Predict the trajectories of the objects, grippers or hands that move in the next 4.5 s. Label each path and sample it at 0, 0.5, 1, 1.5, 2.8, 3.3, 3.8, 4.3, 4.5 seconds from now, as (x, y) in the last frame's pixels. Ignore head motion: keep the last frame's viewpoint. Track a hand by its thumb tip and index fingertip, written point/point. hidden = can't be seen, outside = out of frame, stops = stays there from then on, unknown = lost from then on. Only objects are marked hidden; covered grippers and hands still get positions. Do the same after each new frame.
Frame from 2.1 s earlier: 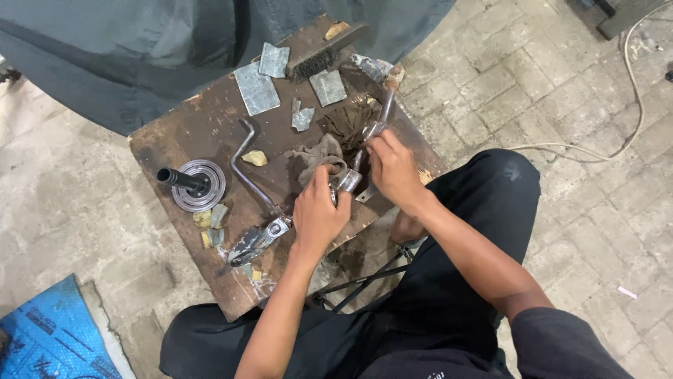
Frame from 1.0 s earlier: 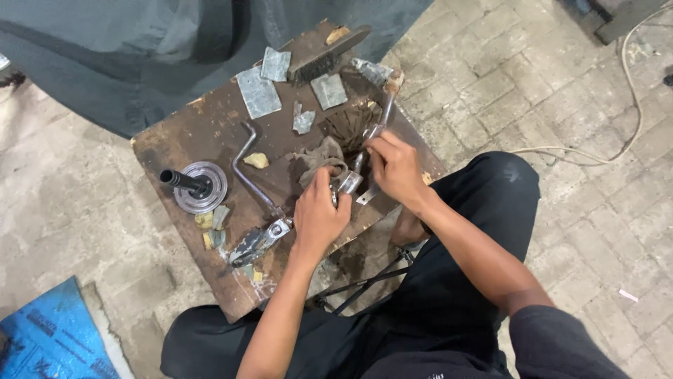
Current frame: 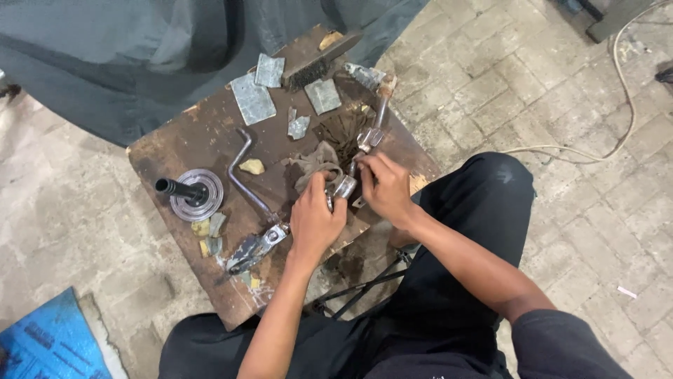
right hand: (362, 164)/(356, 164) (365, 156)/(361, 157) (365, 159)/(358, 160) (360, 172)/(354, 177) (393, 122)/(390, 120) (377, 145)/(377, 147) (383, 142)/(388, 148) (387, 138)/(386, 140) (390, 136)/(387, 136)

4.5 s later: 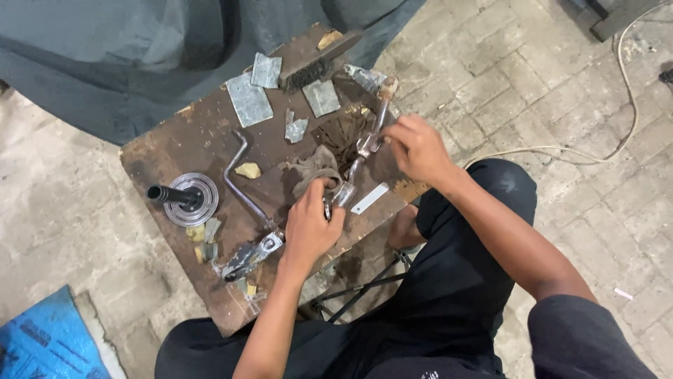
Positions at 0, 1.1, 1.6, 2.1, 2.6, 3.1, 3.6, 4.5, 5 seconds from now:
small scrap of sandpaper: hidden hidden hidden hidden (398, 135) (410, 141) (392, 139) (380, 134) (378, 141)

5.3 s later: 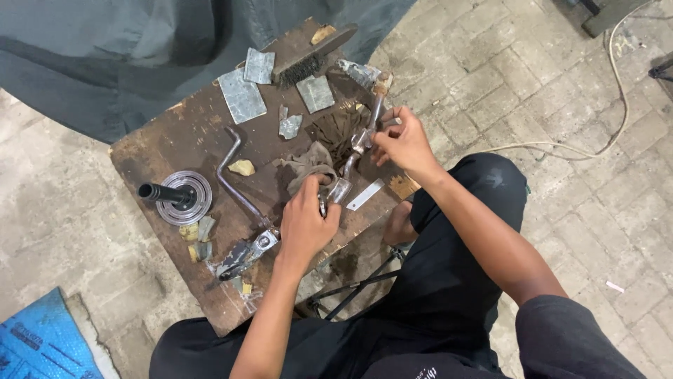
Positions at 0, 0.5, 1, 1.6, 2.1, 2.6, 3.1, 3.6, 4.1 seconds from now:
right hand: (373, 136)/(383, 119) (375, 135)/(379, 126) (377, 132)/(383, 124) (368, 145)/(382, 123) (371, 141)/(386, 120) (372, 134)/(382, 123) (375, 134)/(382, 125) (378, 140)/(384, 136) (371, 143)/(381, 122)

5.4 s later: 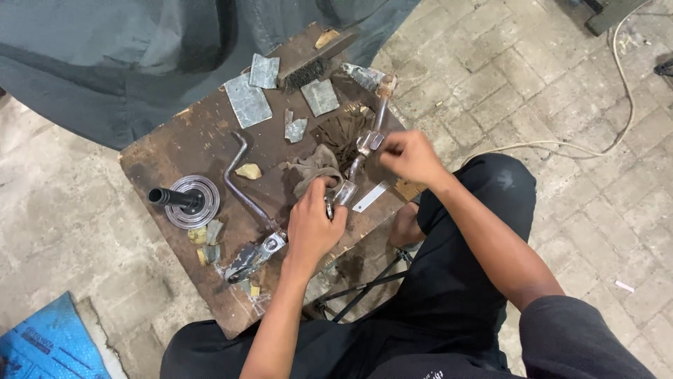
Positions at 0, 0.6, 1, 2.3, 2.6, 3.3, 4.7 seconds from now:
flat steel cutter blade: (371, 197) (367, 204) (369, 201) (381, 129) stops
right hand: (384, 159)/(380, 155) (375, 206)/(374, 193) (374, 205)/(370, 196) (375, 142)/(376, 133) (375, 144)/(378, 134) (373, 141)/(375, 134) (374, 144)/(379, 140)

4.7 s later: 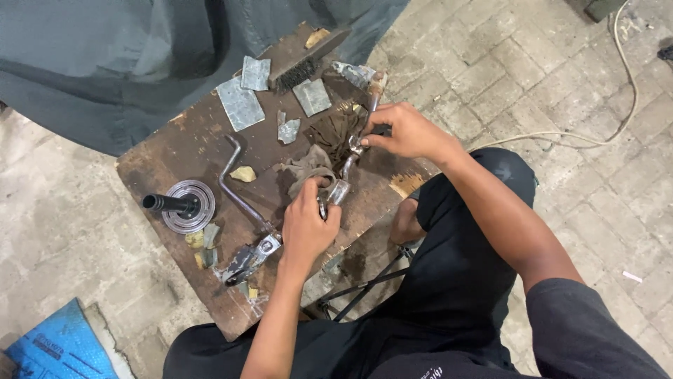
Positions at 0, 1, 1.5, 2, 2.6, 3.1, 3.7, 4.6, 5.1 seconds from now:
flat steel cutter blade: (372, 131) (358, 127) (359, 125) (356, 125) (356, 127) (359, 128) (373, 147) (371, 166) (371, 166)
right hand: (366, 143)/(370, 138) (363, 120)/(372, 121) (362, 123)/(373, 125) (368, 118)/(370, 120) (360, 120)/(375, 123) (361, 119)/(371, 127) (387, 151)/(385, 151) (363, 182)/(365, 180) (385, 138)/(381, 141)

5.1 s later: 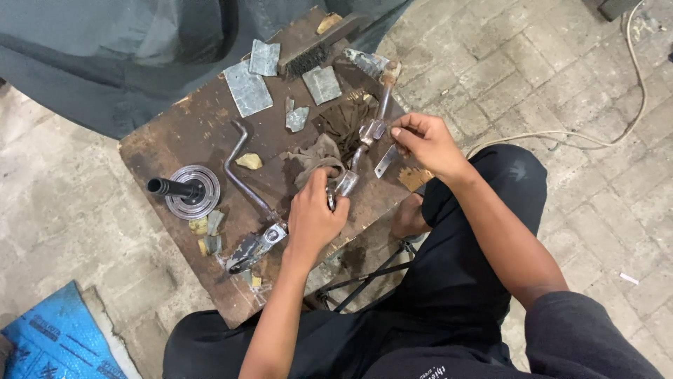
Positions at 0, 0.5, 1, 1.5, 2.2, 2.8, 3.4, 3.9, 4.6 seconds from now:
right hand: (397, 132)/(393, 134) (385, 129)/(384, 128) (384, 140)/(377, 140) (392, 126)/(386, 127) (390, 137)/(381, 134) (394, 129)/(389, 130) (386, 124)/(388, 124) (382, 132)/(378, 133) (392, 144)/(382, 132)

